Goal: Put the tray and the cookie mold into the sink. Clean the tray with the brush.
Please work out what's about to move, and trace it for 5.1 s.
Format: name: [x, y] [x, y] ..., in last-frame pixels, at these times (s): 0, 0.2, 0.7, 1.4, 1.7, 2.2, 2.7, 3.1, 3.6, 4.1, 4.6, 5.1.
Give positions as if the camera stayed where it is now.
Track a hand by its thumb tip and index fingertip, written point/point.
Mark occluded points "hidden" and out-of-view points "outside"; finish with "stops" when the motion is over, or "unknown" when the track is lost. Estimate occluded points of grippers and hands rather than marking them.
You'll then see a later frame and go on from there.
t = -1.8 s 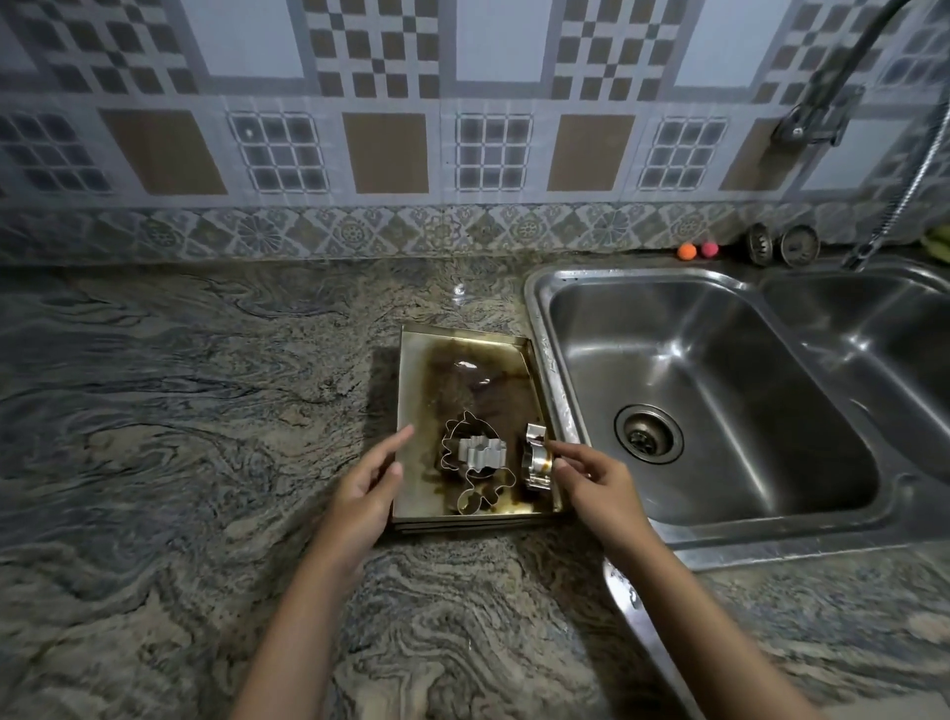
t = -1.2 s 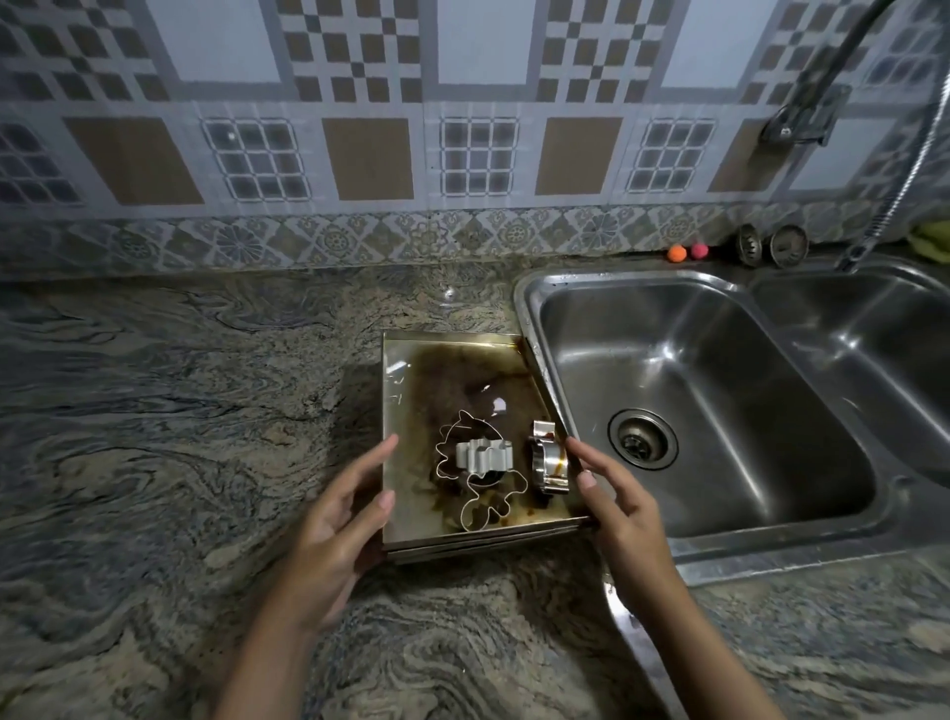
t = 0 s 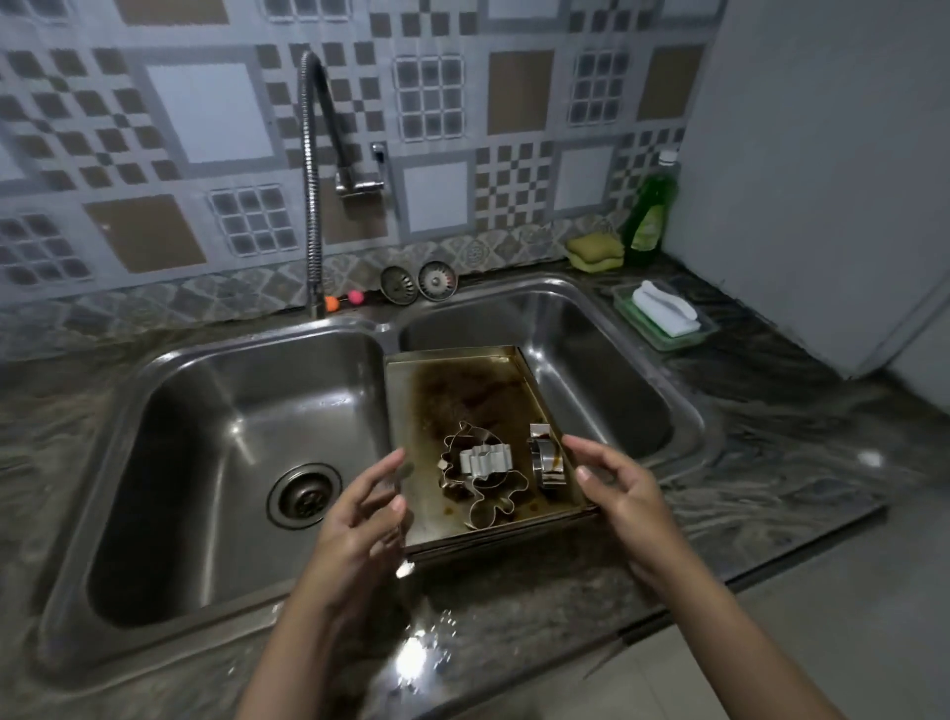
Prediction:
stained golden metal baking tray: [478, 441] [508, 404] [515, 374] [516, 401] [512, 400] [512, 400] [512, 400] [512, 400] [512, 400] [514, 403] [517, 395] [521, 362]
dark stained metal baking tray: [497, 539] [531, 470] [538, 417] hidden hidden hidden hidden hidden hidden hidden [555, 419] [555, 419]
brown stained metal baking tray: [497, 546] [529, 487] [537, 435] hidden hidden hidden hidden hidden hidden hidden hidden hidden
bunch of metal cookie molds: [494, 468] [522, 429] [529, 401] [528, 430] [531, 429] [527, 431] [532, 429] [547, 468] [556, 479] stops
left hand: [421, 527]/[413, 456] [471, 452]/[455, 413] [476, 419]/[476, 382] [485, 430]/[486, 407] [505, 400]/[501, 388] [529, 413]/[511, 395] [524, 416]/[522, 394] [541, 451]/[540, 427] [518, 426]/[521, 418] [506, 421]/[496, 420] [501, 414]/[494, 392] [514, 401]/[502, 354]
right hand: [572, 472]/[562, 439] [588, 429]/[578, 399] [579, 398]/[568, 379] [567, 399]/[560, 396] [560, 402]/[557, 389] [549, 439]/[530, 398] [558, 429]/[535, 391] [581, 464]/[551, 429] [579, 445]/[565, 422] [555, 420]/[555, 405] [558, 404]/[559, 393] [595, 339]/[594, 318]

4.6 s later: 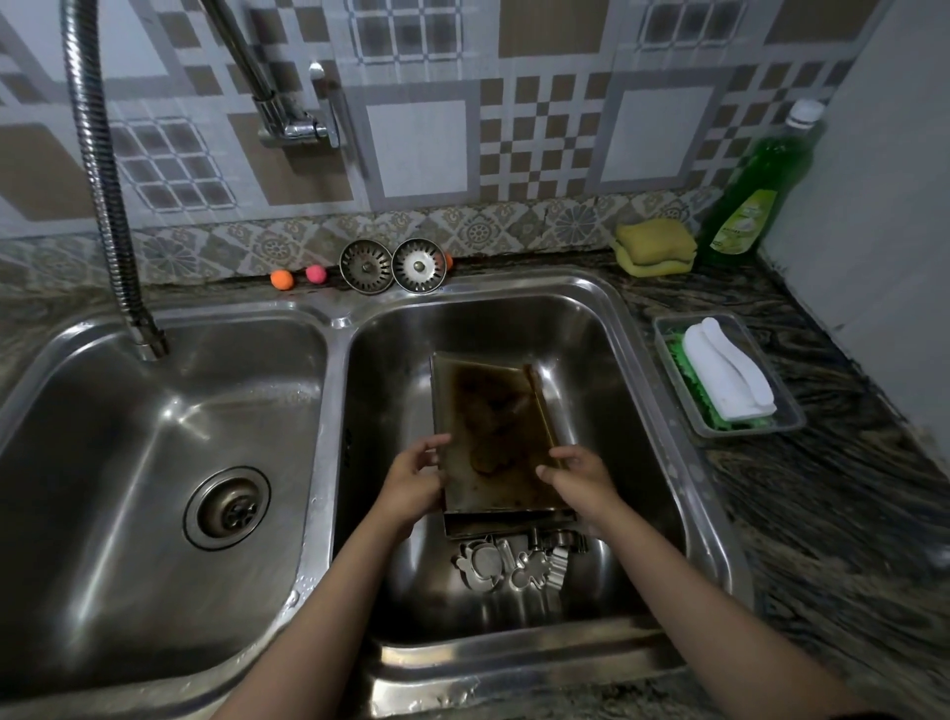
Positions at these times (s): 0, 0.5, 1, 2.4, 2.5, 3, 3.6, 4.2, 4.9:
stained golden metal baking tray: [496, 435] [496, 409] [532, 425] [494, 411] [497, 409] [455, 387] [451, 381] [465, 401] [502, 434]
white scrub brush with green bristles: [723, 371] [723, 371] [708, 365] [527, 376] [505, 371] [454, 427] [445, 424] [444, 428] [462, 358]
left hand: [453, 477]/[454, 440] [456, 483]/[453, 412] [481, 457]/[486, 416] [426, 430]/[433, 400] [439, 428]/[445, 399] [391, 436]/[391, 404] [406, 441]/[397, 414] [409, 452]/[406, 419] [428, 464]/[436, 431]
right hand: [537, 471]/[547, 451] [594, 418]/[603, 380] [727, 352]/[715, 323] [515, 365]/[537, 310] [493, 361]/[518, 300] [441, 433]/[455, 354] [432, 426]/[453, 351] [432, 423]/[440, 355] [439, 363]/[470, 297]

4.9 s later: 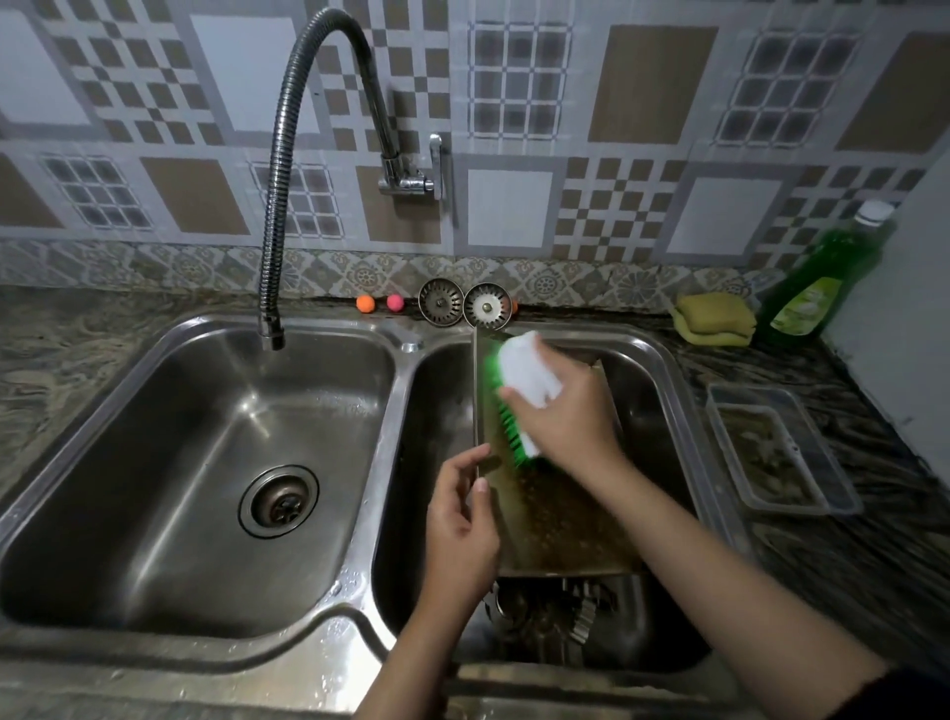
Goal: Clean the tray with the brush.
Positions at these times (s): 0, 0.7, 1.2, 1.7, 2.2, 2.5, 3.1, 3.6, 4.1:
stained golden metal baking tray: [549, 468] [510, 428] [498, 416] [477, 405] [475, 403] [471, 402] [493, 418] [541, 452] [514, 476]
white scrub brush with green bristles: [522, 390] [560, 426] [547, 431] [535, 427] [487, 458] [491, 455] [616, 411] [610, 427] [557, 467]
left hand: [481, 480]/[493, 449] [459, 448]/[471, 420] [452, 436]/[465, 410] [434, 442]/[440, 416] [433, 453]/[436, 427] [429, 450]/[433, 424] [404, 458]/[418, 441] [489, 436]/[507, 429] [516, 452]/[529, 430]
right hand: [502, 391]/[537, 337] [544, 420]/[575, 379] [532, 429]/[563, 384] [514, 424]/[547, 377] [471, 466]/[506, 408] [475, 459]/[513, 404] [586, 430]/[600, 379] [578, 450]/[573, 418] [543, 476]/[561, 418]

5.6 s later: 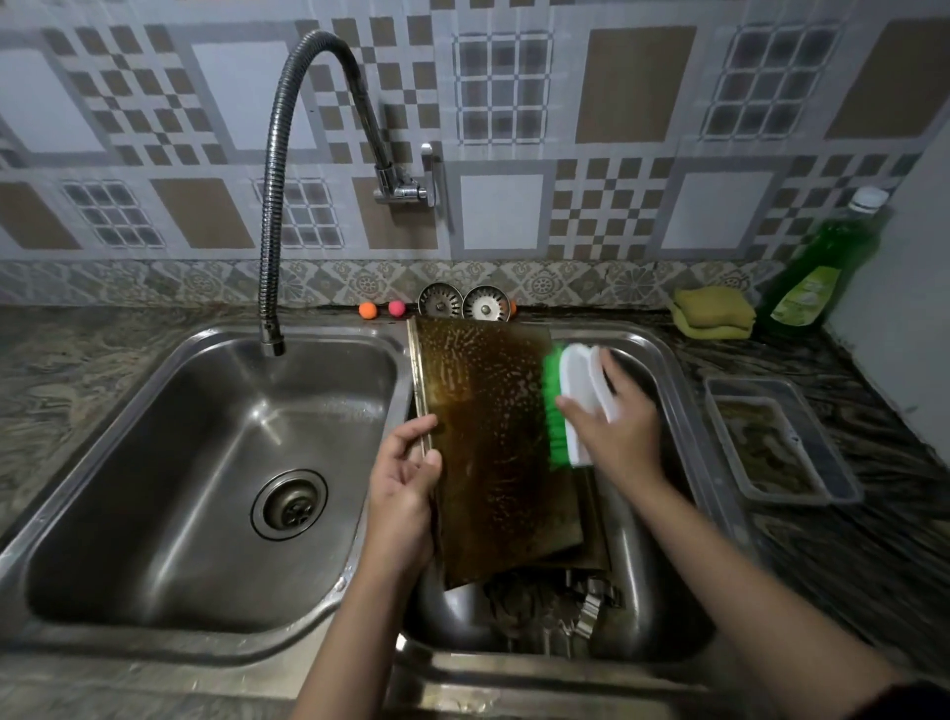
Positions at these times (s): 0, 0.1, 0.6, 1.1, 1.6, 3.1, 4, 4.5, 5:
stained golden metal baking tray: [497, 445] [521, 448] [474, 422] [472, 443] [510, 449] [283, 450] [298, 505] stops
dark stained metal baking tray: [547, 538] [547, 538] [547, 538] [547, 538] [547, 538] [547, 538] [547, 538] [538, 470] [581, 431]
white scrub brush with green bristles: [576, 402] [557, 368] [550, 434] [551, 500] [558, 417] [559, 443] [576, 466] [641, 496] [810, 407]
left hand: [440, 454]/[442, 423] [464, 452]/[468, 420] [431, 433]/[424, 399] [436, 446]/[426, 414] [506, 486]/[487, 441] [210, 467]/[219, 439] [450, 429]/[454, 421] [499, 479]/[503, 461] [541, 434]/[548, 401]
right hand: [556, 403]/[598, 347] [537, 362]/[582, 307] [529, 434]/[572, 377] [532, 507]/[565, 435] [523, 432]/[538, 377] [541, 442]/[547, 414] [555, 473]/[597, 422] [618, 505]/[660, 451] [782, 414]/[826, 366]

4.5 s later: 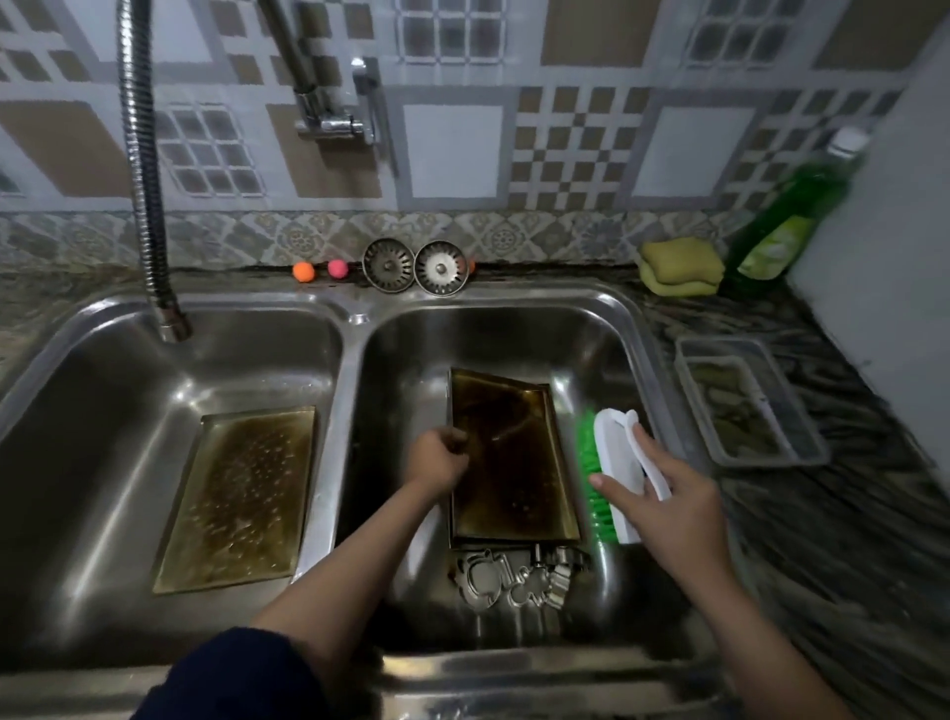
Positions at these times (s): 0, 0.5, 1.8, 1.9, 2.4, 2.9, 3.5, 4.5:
dark stained metal baking tray: [509, 459] [528, 429] [569, 465] [571, 480] [531, 423] [470, 373] [530, 423] [488, 418]
white scrub brush with green bristles: [616, 474] [786, 371] [572, 395] [573, 371] [491, 412] [524, 354] [478, 387] [479, 422]
left hand: [463, 456]/[467, 436] [509, 410]/[515, 373] [492, 441]/[502, 420] [497, 458]/[506, 435] [448, 426]/[449, 401] [392, 376]/[391, 348] [441, 425]/[440, 402] [409, 430]/[407, 408]
right hand: [593, 484]/[635, 423] [759, 379]/[803, 327] [550, 411]/[582, 346] [553, 380]/[590, 328] [481, 444]/[494, 369] [504, 372]/[530, 308] [471, 412]/[475, 347] [474, 451]/[472, 381]

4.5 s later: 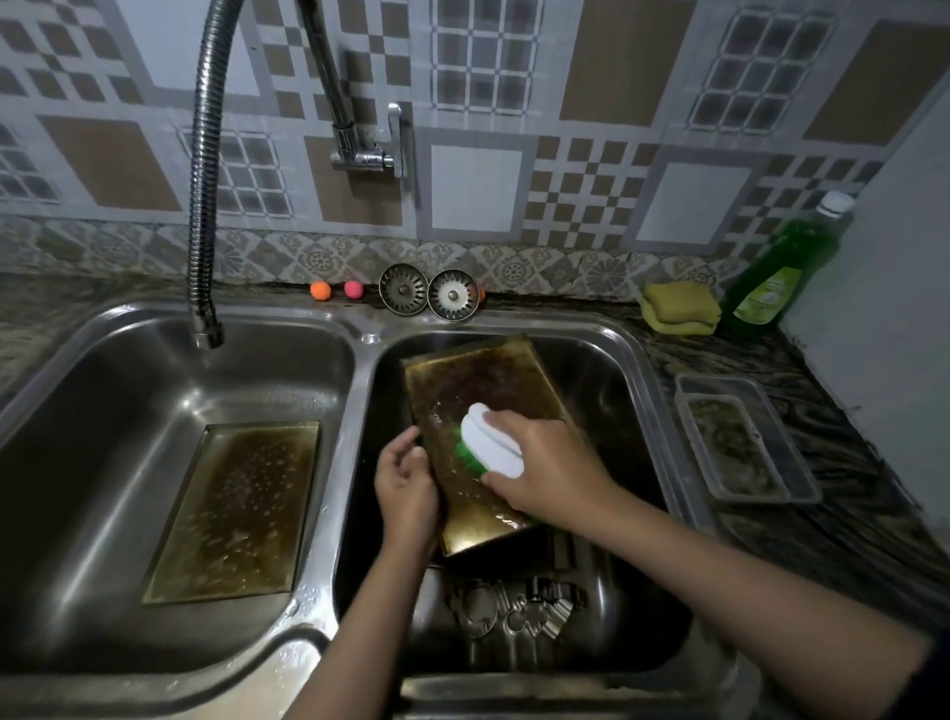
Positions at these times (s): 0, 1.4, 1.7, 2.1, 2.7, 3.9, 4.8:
dark stained metal baking tray: [494, 441] [494, 433] [530, 444] [551, 461] [537, 460] [533, 421] [560, 447]
white scrub brush with green bristles: [488, 444] [639, 394] [620, 413] [604, 415] [566, 432] [513, 404] [526, 333]
left hand: [418, 449]/[417, 427] [417, 455]/[416, 435] [441, 455]/[449, 436] [506, 406]/[540, 409] [501, 453]/[500, 412] [486, 426]/[473, 408] [514, 441]/[505, 422]
right hand: [484, 472]/[484, 404] [592, 442]/[606, 378] [591, 439]/[588, 403] [574, 449]/[564, 418] [547, 434]/[588, 368] [491, 423]/[534, 346] [499, 327]/[548, 279]

